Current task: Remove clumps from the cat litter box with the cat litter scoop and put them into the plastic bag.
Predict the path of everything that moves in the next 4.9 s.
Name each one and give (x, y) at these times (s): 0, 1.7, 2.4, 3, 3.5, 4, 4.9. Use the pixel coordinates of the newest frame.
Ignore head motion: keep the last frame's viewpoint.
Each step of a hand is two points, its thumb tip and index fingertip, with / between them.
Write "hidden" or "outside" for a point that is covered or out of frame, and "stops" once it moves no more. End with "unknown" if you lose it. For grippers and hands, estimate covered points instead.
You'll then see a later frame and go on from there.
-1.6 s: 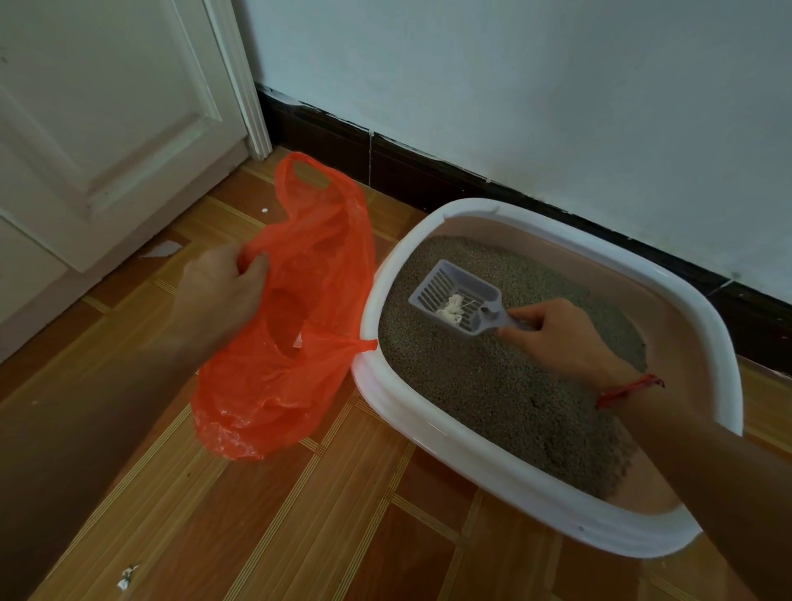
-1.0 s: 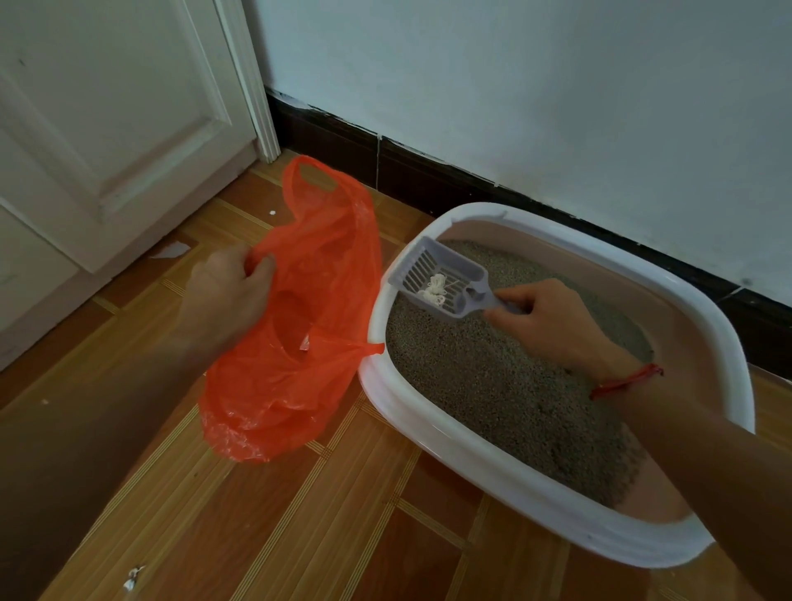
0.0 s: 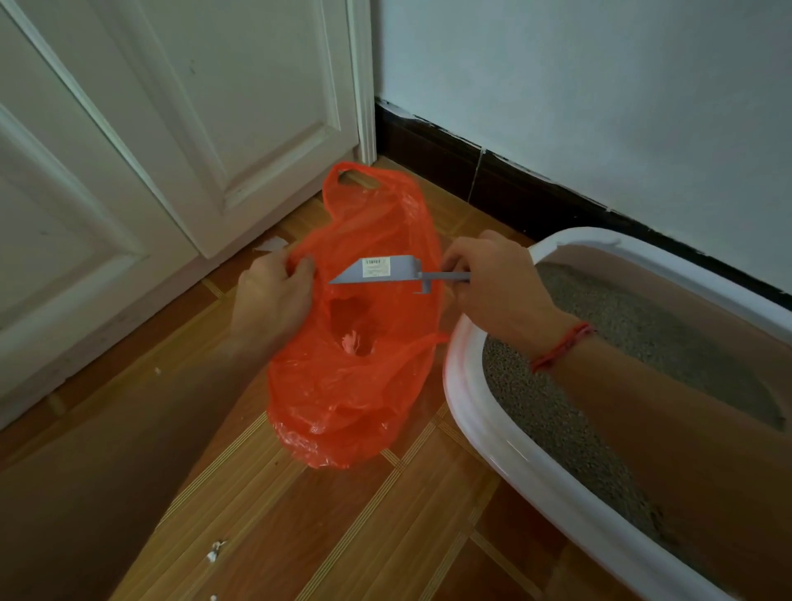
orange plastic bag: (356, 328) (416, 339) (412, 336) (410, 335) (409, 335) (403, 333) (394, 331)
gray slotted litter scoop: (391, 270) (783, 455) (672, 400) (672, 399) (663, 356) (654, 342) (506, 270)
white crumpled waste clump: (350, 342) hidden hidden hidden hidden (397, 346) (385, 345)
left hand: (304, 249)/(317, 277) (428, 270)/(410, 295) (415, 263)/(406, 292) (411, 264)/(401, 294) (409, 263)/(398, 293) (398, 259)/(386, 290) (368, 253)/(367, 281)
right hand: (448, 278)/(442, 273) outside (692, 414)/(700, 429) (695, 419)/(691, 418) (706, 392)/(698, 380) (691, 377)/(683, 367) (562, 294)/(548, 304)

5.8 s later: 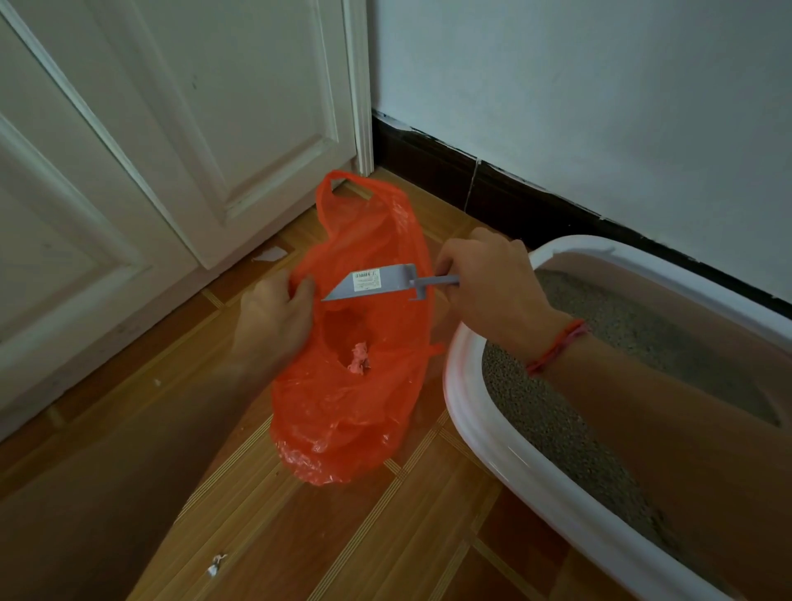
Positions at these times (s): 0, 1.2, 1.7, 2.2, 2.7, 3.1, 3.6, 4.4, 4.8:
orange plastic bag: (356, 341) (410, 337) (417, 338) (414, 338) (414, 338) (412, 338) (410, 336) (394, 337) (382, 339)
gray slotted litter scoop: (386, 280) (769, 448) (691, 471) (649, 446) (644, 395) (649, 381) (639, 361) (452, 290) (409, 300)
left hand: (306, 267)/(310, 295) (419, 272)/(397, 292) (420, 269)/(406, 298) (410, 269)/(400, 299) (413, 272)/(402, 301) (408, 272)/(402, 299) (403, 269)/(397, 297) (362, 255)/(366, 279) (342, 256)/(346, 282)
right hand: (440, 272)/(438, 267) outside (741, 491)/(740, 480) (683, 468)/(668, 448) (694, 436)/(686, 411) (699, 422)/(687, 397) (683, 400)/(671, 375) (513, 295)/(505, 291) (465, 283)/(451, 278)

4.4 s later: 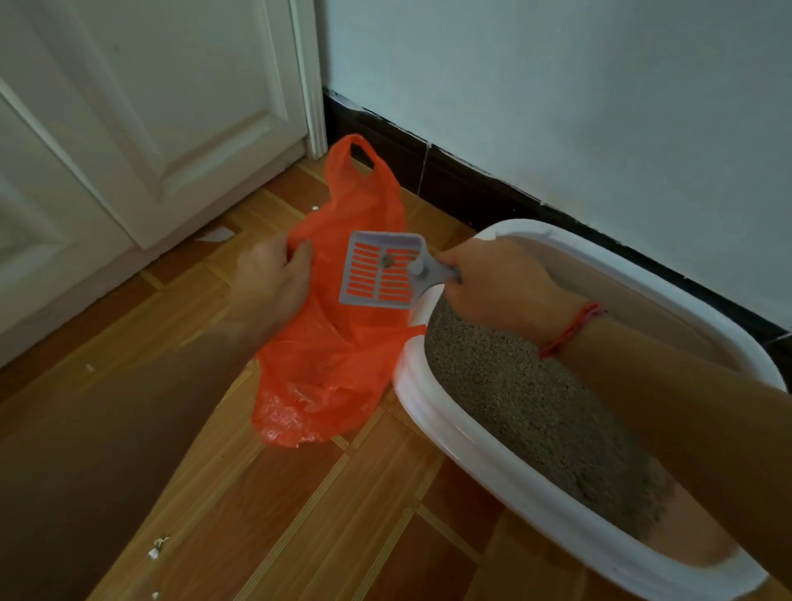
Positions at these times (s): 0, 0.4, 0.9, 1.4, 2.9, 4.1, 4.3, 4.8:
gray slotted litter scoop: (394, 269) (351, 279) (372, 276) (530, 298) (561, 434) (564, 346) (565, 342) (554, 338)
left hand: (302, 233)/(307, 258) (281, 234)/(287, 261) (298, 235)/(302, 265) (332, 253)/(326, 274) (343, 262)/(333, 290) (333, 263)/(323, 291) (332, 265)/(321, 293) (329, 262)/(327, 289)
right hand: (450, 274)/(445, 270) (405, 262)/(393, 258) (432, 274)/(423, 266) (572, 314)/(583, 314) (579, 448)/(599, 458) (593, 377)/(600, 390) (592, 376)/(600, 388) (581, 371)/(589, 383)

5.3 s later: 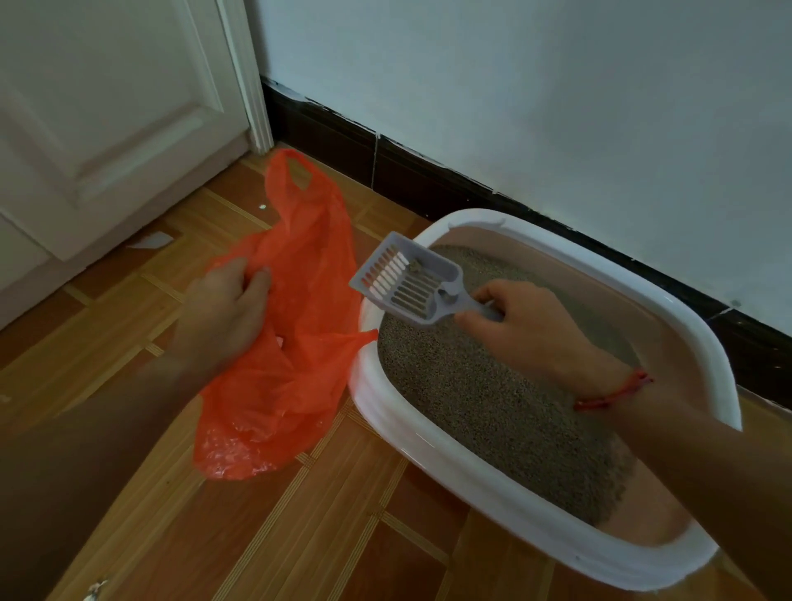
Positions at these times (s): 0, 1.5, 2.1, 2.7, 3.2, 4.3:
orange plastic bag: (285, 328) (268, 334) (297, 339) stops
gray slotted litter scoop: (418, 284) (371, 235) (581, 348) (543, 356) (514, 336) (528, 313)
left hand: (266, 259)/(266, 293) (241, 257)/(245, 293) (291, 262)/(282, 299) (292, 266)/(279, 301) (289, 268)/(279, 302) (283, 259)/(273, 293)
right hand: (456, 310)/(465, 314) (414, 245)/(430, 240) (628, 362)/(627, 351) (562, 366)/(560, 377) (527, 346)/(524, 341) (560, 339)/(549, 329)

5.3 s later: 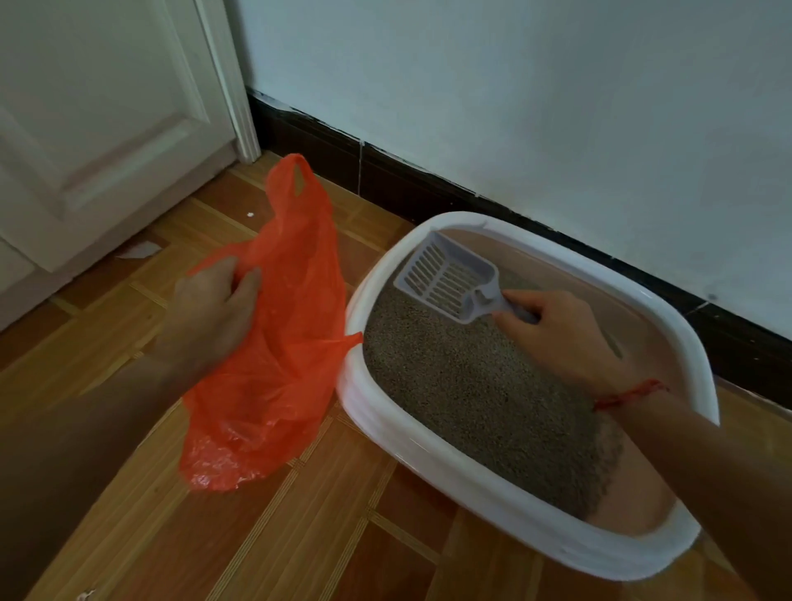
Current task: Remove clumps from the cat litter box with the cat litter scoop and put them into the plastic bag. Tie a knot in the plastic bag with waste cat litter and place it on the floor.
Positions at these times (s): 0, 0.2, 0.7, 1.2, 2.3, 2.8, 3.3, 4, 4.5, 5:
orange plastic bag: (275, 337) (272, 337) (244, 333) (253, 335) (206, 348) (126, 368) (110, 383) (98, 378) (99, 386) (100, 397)
gray slotted litter scoop: (457, 283) (371, 252) (218, 284) (253, 296) (262, 210) (196, 248) (214, 287) (209, 339) (51, 453) (51, 453)
left hand: (256, 261)/(252, 294) (240, 254)/(239, 288) (183, 245)/(190, 278) (202, 244)/(209, 282) (128, 285)/(120, 312) outside outside outside outside outside
right hand: (493, 306)/(481, 299) (425, 268)/(413, 271) (317, 257)/(324, 256) (338, 264)/(343, 254) (341, 257)/(344, 264) (275, 293)/(282, 315) (265, 301)/(283, 317) (262, 312)/(279, 315) (84, 222)/(62, 140) (122, 241)/(151, 247)

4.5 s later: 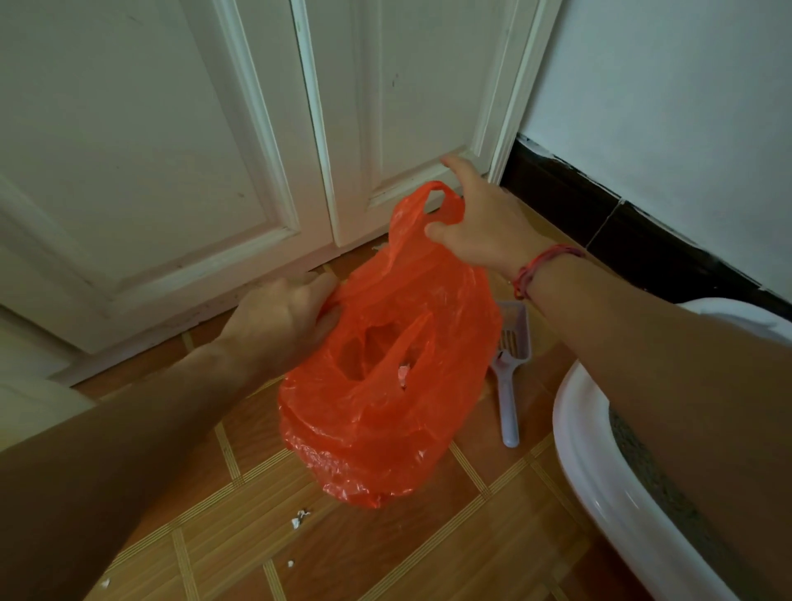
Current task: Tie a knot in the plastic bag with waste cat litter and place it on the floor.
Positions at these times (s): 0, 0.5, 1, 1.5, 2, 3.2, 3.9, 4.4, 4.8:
orange plastic bag: (390, 353) (405, 365) (417, 360) (430, 350) (422, 334) (427, 365) (428, 370) (423, 410) (418, 397)
left hand: (340, 305)/(330, 300) (348, 316)/(341, 265) (451, 447)/(414, 396) (379, 284)/(411, 292) (351, 266)/(373, 244) (444, 253)/(445, 277) (417, 248)/(419, 275) (469, 305)/(456, 347) (475, 359)/(462, 381)
right hand: (429, 223)/(437, 159) (453, 245)/(483, 258) (466, 220)/(480, 243) (540, 211)/(541, 251) (591, 201)/(569, 219) (467, 277)/(436, 264) (473, 276)/(459, 293) (445, 271)/(453, 322) (480, 252)/(456, 283)

